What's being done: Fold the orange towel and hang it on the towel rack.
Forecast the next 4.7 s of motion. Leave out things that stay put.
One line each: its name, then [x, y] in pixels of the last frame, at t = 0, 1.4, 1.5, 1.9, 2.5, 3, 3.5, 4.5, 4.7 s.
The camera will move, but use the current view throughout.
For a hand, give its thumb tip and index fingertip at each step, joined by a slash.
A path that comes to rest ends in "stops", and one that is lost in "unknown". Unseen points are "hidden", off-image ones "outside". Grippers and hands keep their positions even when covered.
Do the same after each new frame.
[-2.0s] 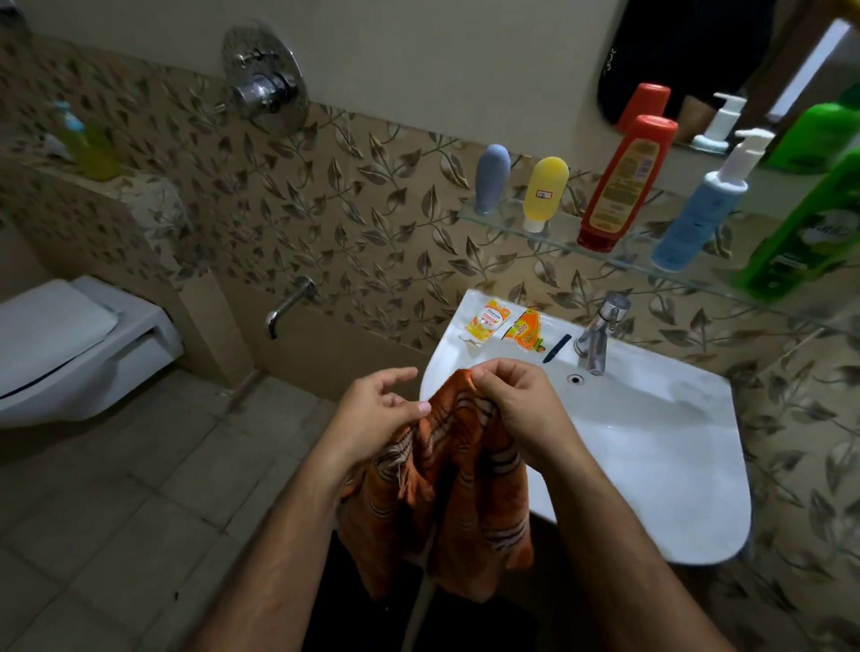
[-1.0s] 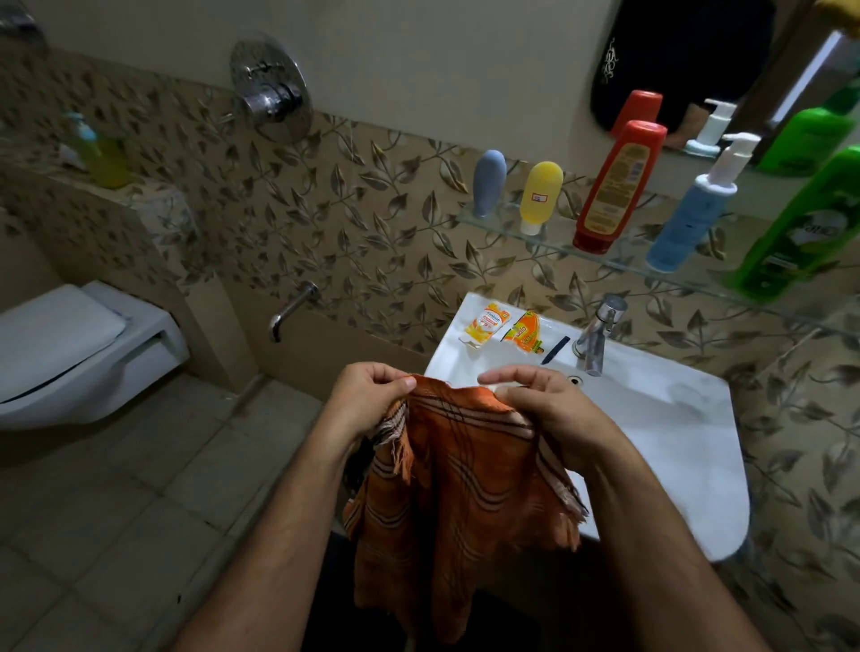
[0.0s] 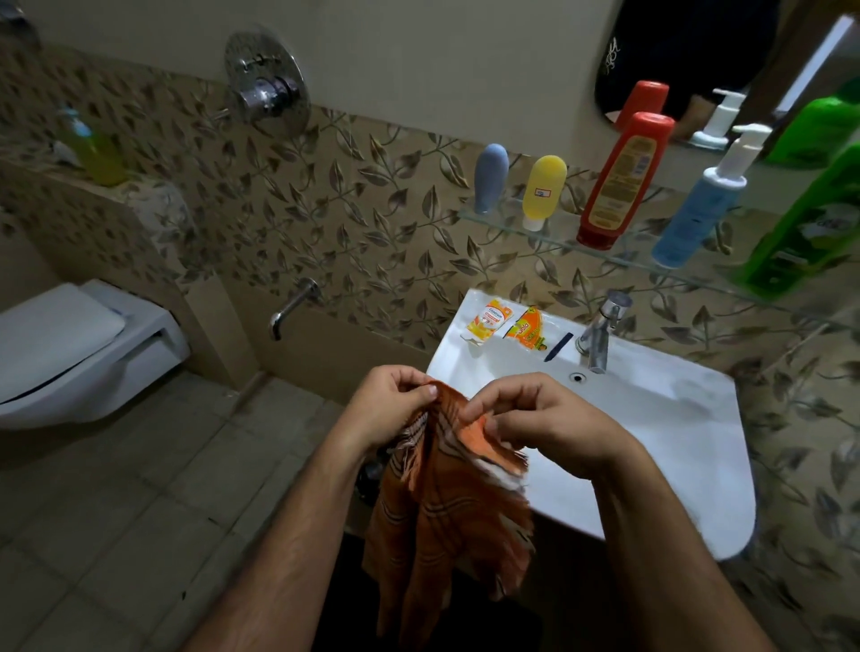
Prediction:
orange striped towel: [447, 497] [441, 511] [440, 507] [419, 487] [386, 461] [376, 471] [374, 447] [373, 427] [380, 432]
left hand: [433, 390]/[437, 391] [432, 391]/[445, 351] [423, 369]/[434, 362] [413, 376]/[419, 389] [407, 351]/[408, 389] [405, 371]/[413, 368] [385, 323]/[393, 338] [381, 275]/[386, 290] [385, 283]/[389, 298]
right hand: [484, 429]/[460, 420] [437, 396]/[456, 403] [442, 387]/[457, 395] [426, 386]/[435, 391] [405, 377]/[410, 383] [400, 368]/[407, 373] [384, 398]/[400, 391] [383, 361]/[402, 344] [391, 347]/[397, 351]

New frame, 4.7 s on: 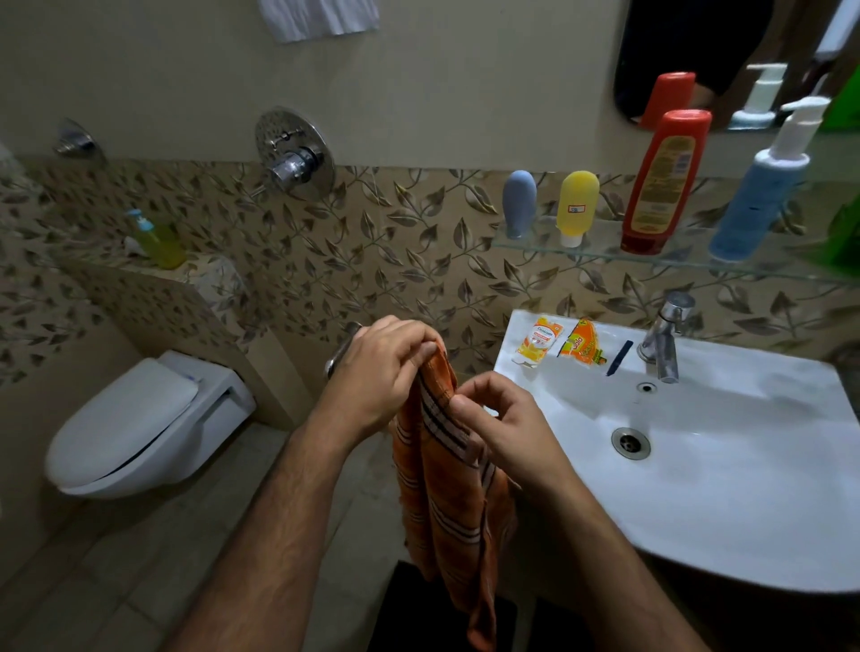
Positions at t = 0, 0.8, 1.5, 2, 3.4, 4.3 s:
orange striped towel: [451, 491] [469, 514] [446, 490] [433, 493] [413, 479] [428, 481]
left hand: [434, 339]/[440, 351] [461, 367]/[467, 383] [355, 341]/[368, 349] [353, 353]/[371, 369] [409, 323]/[401, 334] [418, 329]/[409, 342]
right hand: [449, 400]/[455, 401] [466, 431]/[457, 402] [477, 440]/[486, 449] [463, 370]/[465, 375] [403, 418]/[427, 419] [460, 416]/[458, 417]

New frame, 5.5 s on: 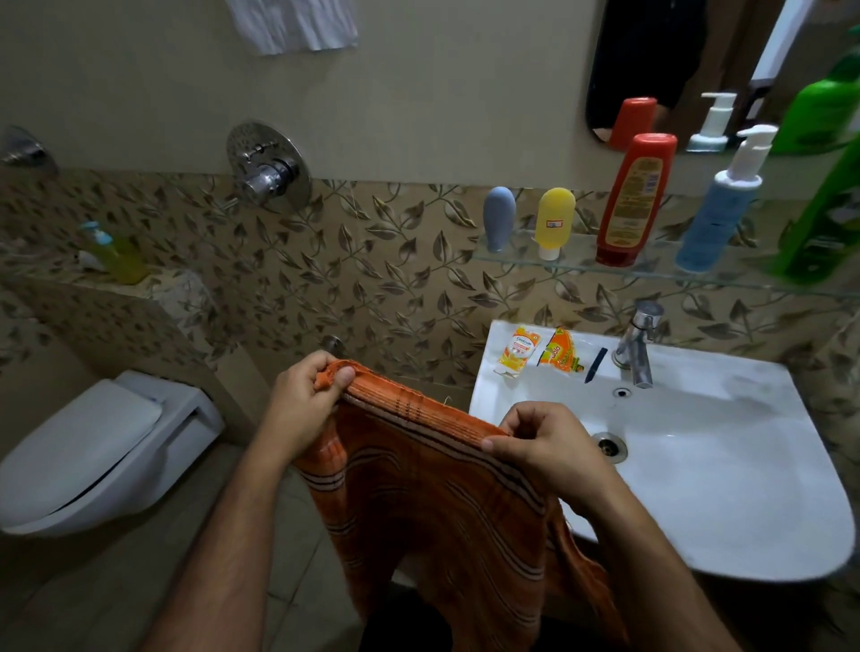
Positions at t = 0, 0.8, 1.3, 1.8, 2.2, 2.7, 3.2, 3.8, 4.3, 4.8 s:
orange striped towel: [443, 491] [425, 494] [439, 518] [435, 552] [440, 556] [472, 566] [474, 562] [469, 561] [450, 544] [466, 559]
left hand: [349, 371]/[341, 386] [353, 391]/[346, 410] [429, 435]/[451, 399] [439, 462]/[435, 461] [432, 462]/[417, 462] [465, 473]/[454, 478] [445, 457]/[436, 465] [463, 450]/[451, 457] [385, 441]/[375, 450] [450, 457]/[456, 411]
right hand: [480, 442]/[496, 447] [474, 419]/[480, 425] [434, 427]/[436, 425] [465, 531]/[462, 517] [482, 510]/[482, 491] [472, 488]/[479, 475] [520, 499]/[517, 489] [491, 507]/[485, 499] [514, 481]/[511, 497] [454, 440]/[446, 445]

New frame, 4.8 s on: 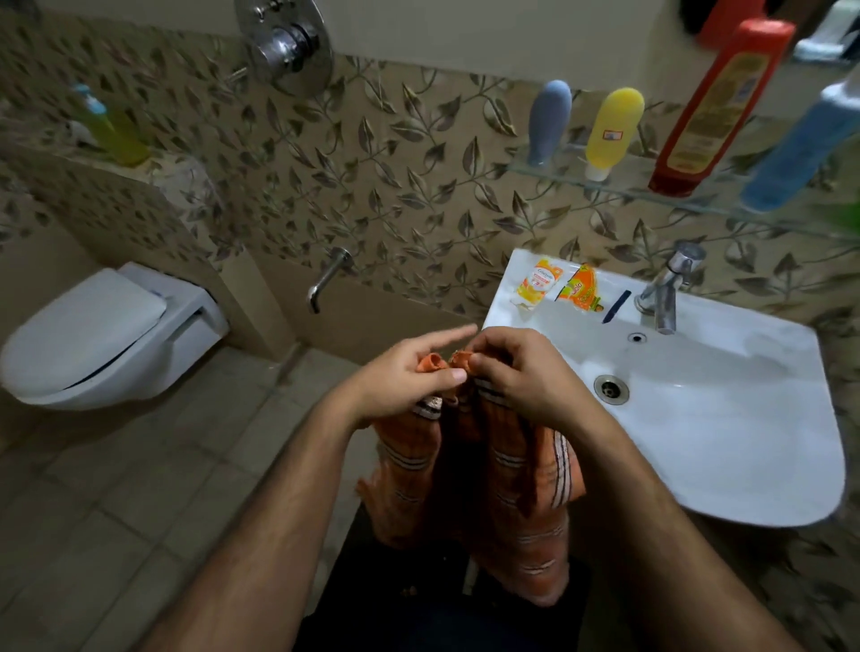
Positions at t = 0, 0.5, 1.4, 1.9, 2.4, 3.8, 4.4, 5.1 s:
orange striped towel: [470, 470] [435, 426] [399, 387] [414, 423] [400, 413] [441, 413] [434, 416] [436, 392]
left hand: [465, 373]/[477, 329] [459, 337]/[452, 344] [371, 276]/[362, 282] [359, 300]/[373, 297] [405, 330]/[445, 314] [406, 293]/[419, 291] [431, 300]/[446, 299] [401, 248]/[411, 251]
right hand: [471, 358]/[462, 362] [498, 370]/[500, 362] [461, 367]/[439, 323] [465, 357]/[442, 358] [433, 357]/[425, 365] [471, 354]/[459, 358] [438, 306]/[451, 311] [460, 365]/[464, 338]

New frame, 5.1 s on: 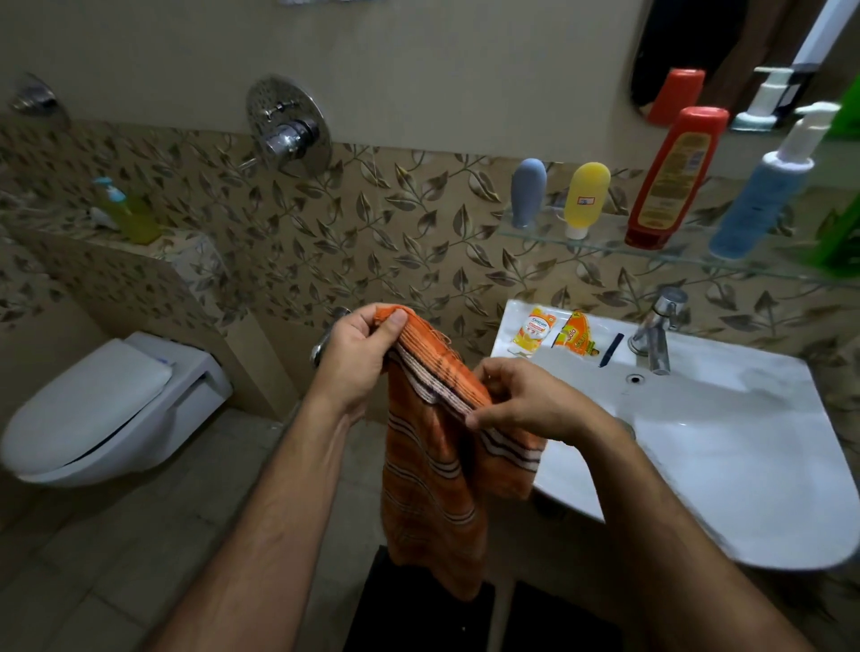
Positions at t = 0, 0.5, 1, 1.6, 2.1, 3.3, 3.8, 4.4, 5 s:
orange striped towel: [443, 450] [416, 416] [441, 419] [431, 440] [408, 447] [346, 509] [420, 471] [447, 439] [470, 343]
left hand: [403, 316]/[412, 318] [346, 287]/[357, 289] [350, 291]/[358, 293] [320, 308]/[330, 310] [206, 333]/[216, 330] [115, 266]/[141, 278] [197, 230]/[238, 240] [334, 337]/[365, 344] [309, 186]/[352, 193]
right hand: [464, 422]/[467, 395] [498, 409]/[515, 429] [577, 357]/[573, 365] [567, 372]/[565, 376] [548, 309]/[514, 322] [563, 303]/[551, 299] [658, 144]/[630, 152] [654, 166]/[643, 165] outside

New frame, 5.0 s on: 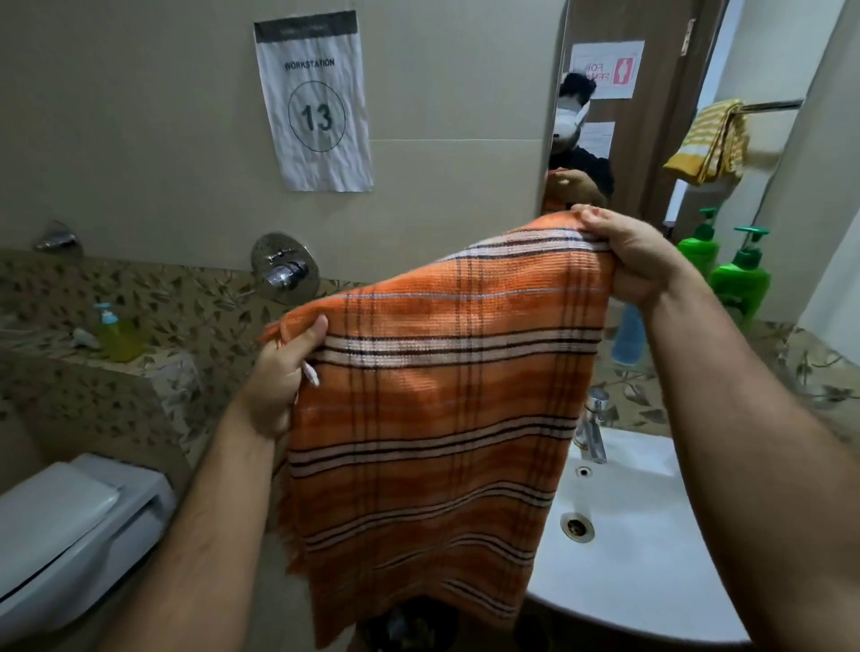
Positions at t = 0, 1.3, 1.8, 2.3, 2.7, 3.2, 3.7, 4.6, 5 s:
orange striped towel: [437, 423] [417, 515] [388, 501] [401, 520] [382, 497] [354, 458] [347, 461] [374, 424] [377, 396]
left hand: [328, 318]/[355, 322] [314, 430]/[320, 434] [296, 405]/[309, 414] [289, 460]/[300, 454] [286, 419]/[291, 425] [246, 369]/[215, 355] [225, 414]/[218, 390] [226, 321]/[231, 328] [272, 260]/[282, 282]
right hand: [578, 213]/[557, 218] [495, 371]/[484, 380] [491, 414]/[478, 414] [474, 400]/[467, 408] [480, 399]/[470, 393] [461, 372]/[466, 338] [452, 360]/[446, 339] [479, 274]/[473, 283] [497, 360]/[460, 348]

